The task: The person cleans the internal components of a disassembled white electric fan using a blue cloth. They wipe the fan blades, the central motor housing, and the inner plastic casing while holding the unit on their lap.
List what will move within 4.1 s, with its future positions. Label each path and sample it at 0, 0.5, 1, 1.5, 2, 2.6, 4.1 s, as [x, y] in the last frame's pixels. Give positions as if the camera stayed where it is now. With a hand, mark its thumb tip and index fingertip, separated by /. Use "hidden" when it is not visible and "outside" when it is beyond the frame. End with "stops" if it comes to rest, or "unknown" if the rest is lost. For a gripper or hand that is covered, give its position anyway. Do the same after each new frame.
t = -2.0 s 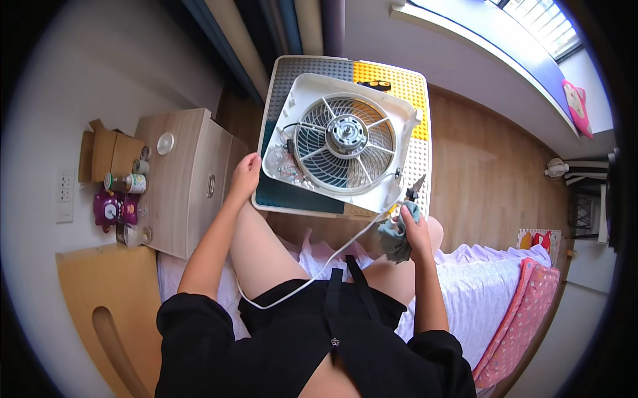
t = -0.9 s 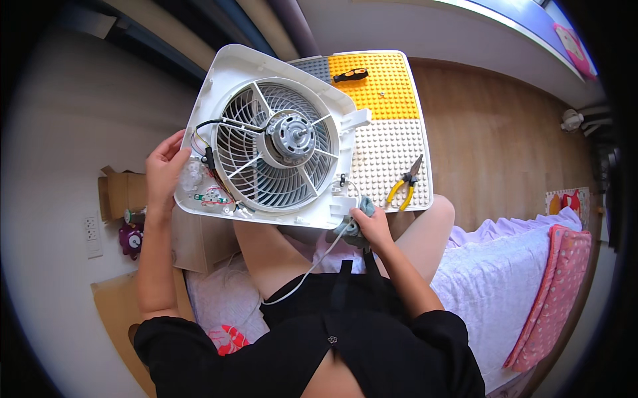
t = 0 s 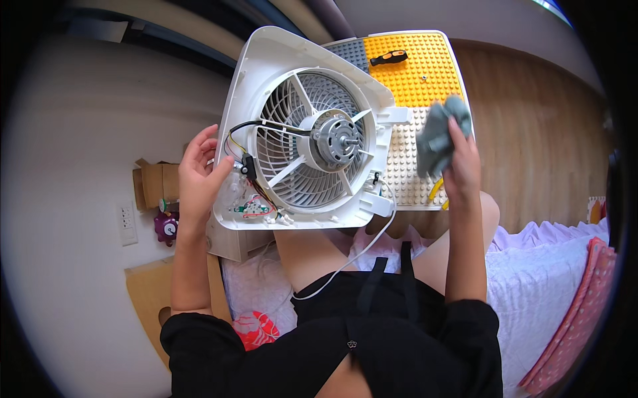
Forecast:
white electric fan housing: [304, 137] [302, 132] [302, 130] [306, 130] [307, 134] [321, 124] [321, 99]
blue cloth: [439, 136] [281, 80] [295, 56] [312, 44] [315, 49] [343, 42] [370, 51]
left hand: [232, 157]/[220, 128] [227, 161]/[221, 130] [221, 164]/[220, 129] [224, 167]/[224, 129] [225, 163]/[222, 123] [274, 62]/[258, 26] [260, 49]/[255, 13]
right hand: [452, 119]/[445, 108] [252, 148]/[240, 132] [268, 90]/[266, 77] [267, 61]/[260, 40] [293, 70]/[289, 53] [347, 52]/[339, 39] [379, 35]/[378, 26]

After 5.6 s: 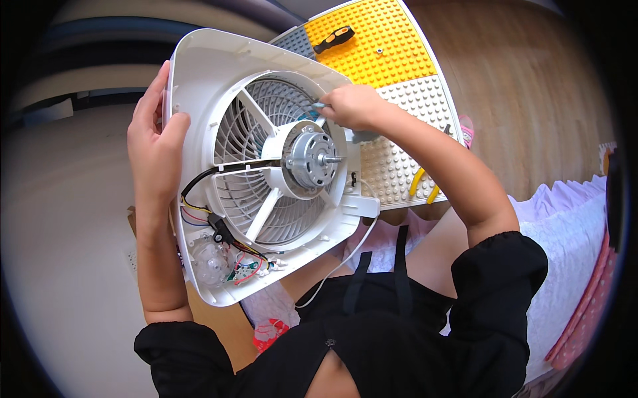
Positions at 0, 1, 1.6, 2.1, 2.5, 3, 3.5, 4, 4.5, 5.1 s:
white electric fan housing: [264, 164] [263, 169] [266, 175] [262, 179] [262, 181] [247, 179] [252, 180] [253, 172] [253, 170] [252, 167]
blue cloth: [357, 131] [390, 135] [407, 155] [419, 149] [389, 130] [324, 94] [411, 104] [390, 88] [402, 94] [415, 103]
left hand: [178, 114]/[171, 68] [158, 206]/[128, 153] [164, 207]/[130, 154] [158, 196]/[128, 139] [164, 197]/[131, 134] [174, 212]/[139, 139] [167, 210]/[132, 155] [159, 223]/[123, 177] [166, 231]/[127, 179] [160, 231]/[126, 192]
right hand: [322, 114]/[329, 112] [404, 135]/[390, 120] [422, 173]/[409, 152] [440, 152]/[429, 128] [387, 103]/[385, 92] [308, 59]/[328, 43] [423, 73]/[416, 73] [358, 102]/[357, 89] [359, 91]/[359, 85] [428, 91]/[423, 81]

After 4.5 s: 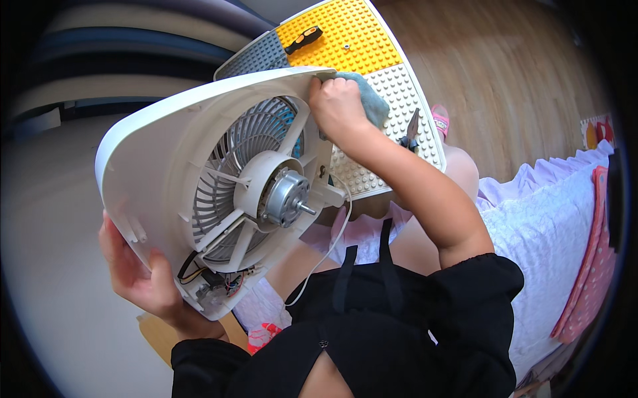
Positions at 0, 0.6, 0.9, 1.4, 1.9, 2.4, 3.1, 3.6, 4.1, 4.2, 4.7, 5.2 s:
white electric fan housing: [224, 187] [224, 184] [221, 183] [214, 183] [200, 183] [204, 188] [214, 190] [211, 191] [212, 188] [214, 191] [217, 191] [219, 189]
blue cloth: [365, 98] [377, 105] [373, 95] [362, 90] [362, 94] [367, 97] [325, 120] [354, 104] [366, 101] [375, 107] [386, 118] [360, 135]
left hand: [149, 253]/[107, 205] [143, 253]/[107, 218] [147, 261]/[108, 227] [159, 271]/[120, 235] [169, 278]/[116, 241] [165, 273]/[112, 234] [147, 255]/[113, 231] [143, 255]/[113, 238] [156, 270]/[121, 242] [156, 269]/[119, 240] [148, 257]/[117, 234] [136, 247]/[124, 231]
right hand: [322, 98]/[322, 93] [388, 93]/[384, 84] [326, 98]/[322, 82] [312, 97]/[306, 78] [317, 90]/[311, 73] [318, 90]/[317, 77] [332, 98]/[333, 91] [362, 90]/[361, 80] [315, 92]/[319, 92] [325, 96]/[327, 93] [411, 85]/[398, 85] [376, 123]/[371, 113]

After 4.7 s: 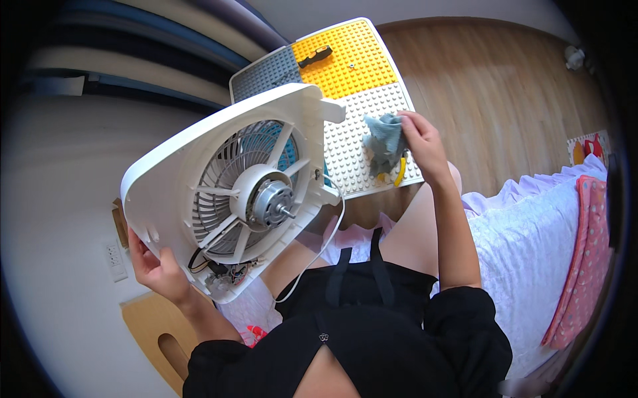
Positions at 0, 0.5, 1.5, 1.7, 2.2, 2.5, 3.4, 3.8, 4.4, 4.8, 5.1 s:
white electric fan housing: [234, 194] [233, 193] [231, 178] [227, 178] [225, 179] [225, 178] [219, 183] [222, 180] stops
blue cloth: [384, 142] [361, 155] [335, 128] [334, 124] [354, 146] [338, 138] [339, 144] [369, 102] [365, 147] [364, 145] [371, 153]
left hand: [162, 248]/[133, 223] [149, 238]/[138, 222] [150, 250]/[107, 231] [133, 282]/[104, 241] [127, 267]/[104, 226] [130, 271]/[103, 228] [120, 269]/[102, 236] [120, 271]/[102, 239] [105, 263]/[95, 239] [109, 261]/[96, 245] [111, 263]/[98, 249]
right hand: [406, 116]/[396, 115] [375, 146]/[371, 137] [313, 130]/[309, 119] [294, 123]/[294, 120] [366, 137]/[360, 128] [309, 138]/[311, 121] [347, 145]/[344, 132] [317, 105]/[316, 88] [382, 133]/[381, 128] [354, 157]/[358, 152] [387, 141]/[387, 133]

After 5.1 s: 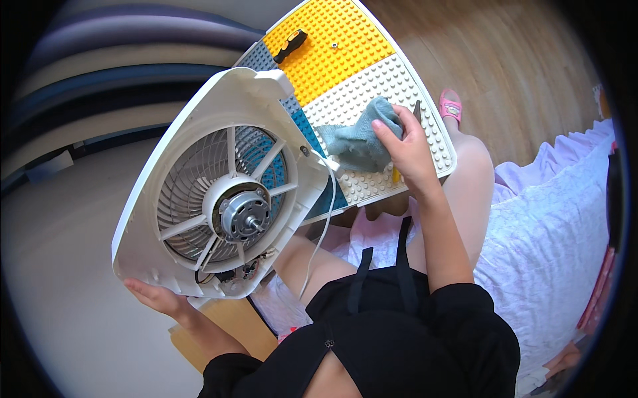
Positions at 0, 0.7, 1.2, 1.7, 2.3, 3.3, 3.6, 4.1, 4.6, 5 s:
white electric fan housing: [217, 191] [214, 190] [210, 191] [209, 195] [211, 196] [208, 205] [210, 229] [208, 212] [216, 172] [214, 174]
blue cloth: [361, 139] [343, 134] [327, 131] [331, 125] [354, 142] [380, 139] [377, 149] [341, 207] [330, 229] [356, 193]
left hand: [126, 283]/[120, 272] [121, 286]/[114, 263] [121, 288]/[113, 265] [117, 280]/[110, 257] [116, 277]/[112, 255] [135, 272]/[112, 248] [163, 274]/[120, 251] [121, 220]/[101, 194] [143, 175]/[123, 141] [144, 182]/[128, 151]
right hand: [375, 122]/[378, 111] [341, 131]/[346, 143] [291, 152]/[292, 139] [313, 141]/[311, 133] [319, 155]/[308, 139] [374, 105]/[361, 99] [358, 106]/[356, 92] [354, 183]/[345, 160] [306, 223]/[307, 222] [371, 161]/[382, 161]

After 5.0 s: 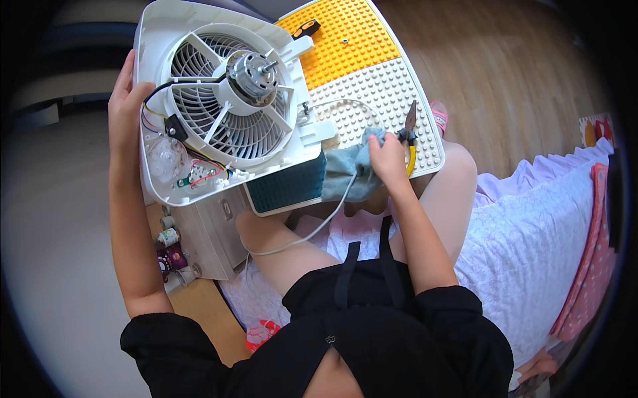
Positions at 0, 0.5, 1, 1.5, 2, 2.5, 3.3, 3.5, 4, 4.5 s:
blue cloth: [354, 167] [383, 136] [383, 140] [382, 141] [368, 147] [378, 152] [364, 149] [362, 145] [362, 147] [354, 149]
left hand: [149, 79]/[140, 54] [146, 81]/[137, 52] [143, 86]/[135, 57] [142, 85]/[134, 56] [146, 84]/[134, 54] [144, 84]/[138, 55] [137, 96]/[133, 65] [144, 90]/[135, 58] stops
right hand: [375, 135]/[383, 139] [325, 129]/[323, 123] [338, 131]/[330, 124] [327, 141]/[321, 133] [302, 141]/[301, 140] [353, 116]/[354, 111] [300, 145]/[297, 145] [306, 160]/[297, 160] [307, 149]/[300, 148] [302, 182]/[284, 171]

